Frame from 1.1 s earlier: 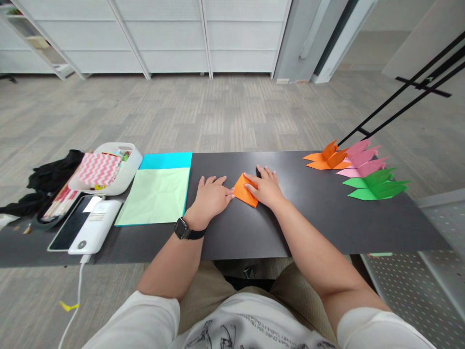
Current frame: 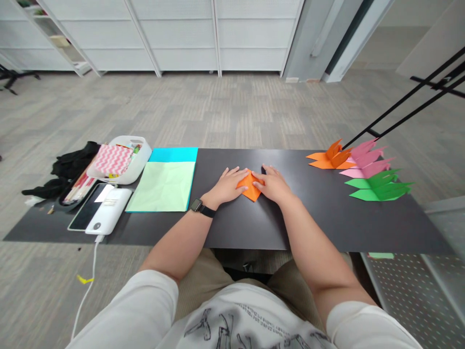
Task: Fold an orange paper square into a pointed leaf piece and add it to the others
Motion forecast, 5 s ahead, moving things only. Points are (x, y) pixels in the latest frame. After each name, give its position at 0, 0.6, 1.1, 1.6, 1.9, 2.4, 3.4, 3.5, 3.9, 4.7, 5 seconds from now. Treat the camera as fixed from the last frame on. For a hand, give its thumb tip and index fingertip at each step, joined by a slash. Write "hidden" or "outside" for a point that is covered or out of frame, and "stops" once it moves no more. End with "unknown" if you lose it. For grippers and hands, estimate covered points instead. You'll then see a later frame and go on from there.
left hand: (246, 187)/(250, 173) (245, 185)/(250, 171) (245, 180)/(250, 178) (247, 187)/(253, 185) (247, 183)/(249, 186) (248, 186)/(248, 191) (249, 187)/(254, 185) (250, 187)/(255, 184) (248, 187)/(248, 187) (245, 186)/(249, 179) (244, 185)/(249, 180)
right hand: (254, 184)/(252, 174) (270, 179)/(264, 172) (264, 179)/(253, 172) (264, 181)/(255, 180) (261, 179)/(258, 180) (260, 178)/(259, 179) (259, 175)/(258, 175) (260, 175)/(258, 172) (255, 178)/(256, 170) (256, 177)/(256, 169) (253, 185)/(255, 170)

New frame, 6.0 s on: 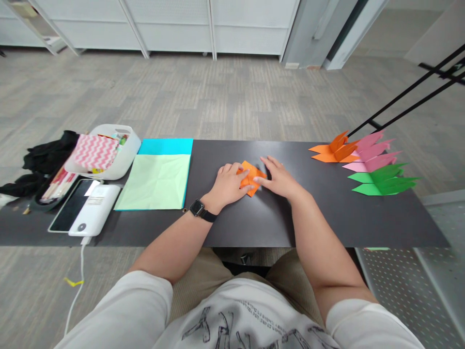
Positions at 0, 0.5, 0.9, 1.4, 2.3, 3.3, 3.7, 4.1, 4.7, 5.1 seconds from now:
left hand: (251, 186)/(250, 175) (253, 194)/(251, 176) (253, 194)/(251, 176) (248, 179)/(250, 174) (248, 177)/(251, 174) (249, 183)/(251, 174) (237, 170)/(240, 164) (233, 171)/(240, 166) (238, 178)/(245, 177) (236, 179)/(244, 178)
right hand: (254, 180)/(260, 159) (252, 183)/(261, 161) (258, 169)/(264, 158) (258, 172)/(264, 158) (251, 196)/(257, 165) (265, 164)/(269, 153) (256, 172)/(257, 164) (259, 170)/(258, 161) (257, 174)/(253, 168) (256, 175)/(251, 172)

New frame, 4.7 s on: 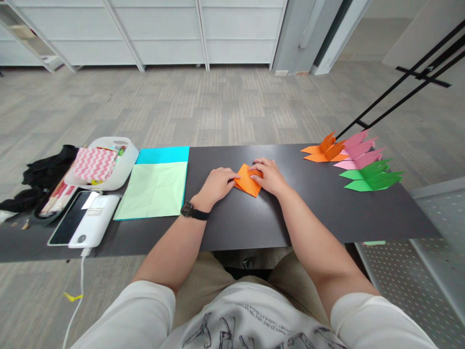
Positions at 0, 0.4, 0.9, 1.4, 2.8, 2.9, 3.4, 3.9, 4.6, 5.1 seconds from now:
left hand: (234, 182)/(240, 180) (232, 182)/(240, 182) (238, 183)/(236, 183) (234, 178)/(232, 178) (239, 186)/(242, 179) (240, 186)/(243, 178) (241, 186)/(245, 178) (238, 193)/(246, 189) (242, 193)/(246, 192) (236, 199)/(245, 197)
right hand: (252, 176)/(248, 172) (251, 178)/(247, 176) (249, 182)/(244, 179) (245, 187)/(241, 174) (246, 181)/(244, 170) (246, 181)/(245, 171) (251, 176)/(243, 174) (252, 176)/(243, 174) (248, 179)/(243, 175) (246, 180)/(242, 176)

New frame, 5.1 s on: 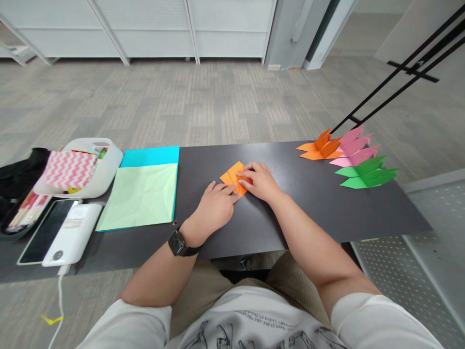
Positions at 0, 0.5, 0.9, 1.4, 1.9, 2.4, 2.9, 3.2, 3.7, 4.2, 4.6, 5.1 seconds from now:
folded orange paper: (236, 179) (236, 179) (237, 179) (237, 178) (236, 178) (235, 175) (239, 179) (236, 185) (238, 185) (240, 188) stops
left hand: (231, 202)/(241, 199) (236, 200)/(238, 189) (233, 189)/(233, 178) (232, 179)/(231, 168) (235, 196)/(235, 197) (238, 192)/(241, 187) (240, 190)/(242, 190) (227, 179)/(225, 172) (230, 180)/(228, 170) (233, 181)/(235, 177) stops

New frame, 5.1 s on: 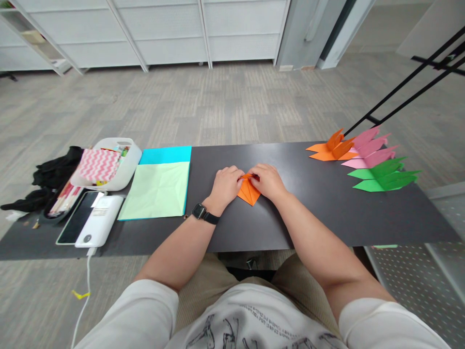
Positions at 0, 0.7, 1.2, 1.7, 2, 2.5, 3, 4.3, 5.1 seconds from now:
folded orange paper: (248, 189) (251, 192) (254, 192) (253, 187) (254, 186) (251, 185) (250, 181) (250, 179) (253, 173)
left hand: (241, 179)/(243, 179) (242, 192)/(245, 191) (243, 196)/(247, 193) (247, 192)/(252, 183) (245, 191)/(249, 183) (243, 184)/(243, 182) (244, 186)/(247, 174) (237, 181)/(245, 171) (243, 179)/(249, 170)
right hand: (253, 178)/(247, 178) (258, 183)/(247, 185) (262, 179)/(255, 181) (260, 179)/(250, 178) (263, 176)/(257, 177) (261, 179)/(256, 175) (256, 171)/(257, 171) (257, 170)/(254, 171) (262, 162)/(260, 162)

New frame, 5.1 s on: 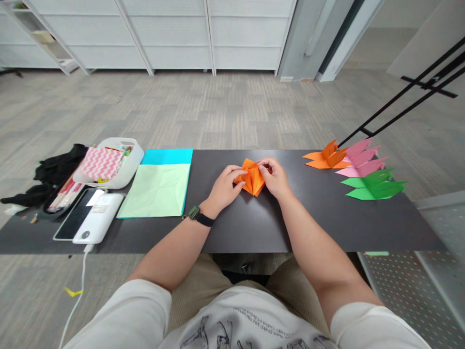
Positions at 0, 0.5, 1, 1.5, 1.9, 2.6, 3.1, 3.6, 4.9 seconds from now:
folded orange paper: (251, 177) (252, 181) (247, 181) (245, 177) (249, 174) (247, 177) (247, 178) (246, 180) (248, 190)
left hand: (242, 182)/(248, 175) (243, 182)/(248, 175) (239, 178)/(241, 168) (233, 173)/(237, 168) (238, 182)/(241, 165) (246, 188)/(247, 188) (246, 190)/(247, 189) (239, 180)/(241, 182) (238, 185)/(240, 186)
right hand: (260, 167)/(258, 167) (258, 166)/(258, 167) (250, 174)/(250, 165) (260, 171)/(251, 167) (264, 168)/(256, 166) (260, 173)/(252, 170) (260, 173)/(252, 170) (258, 174)/(251, 171) (254, 182)/(248, 183)

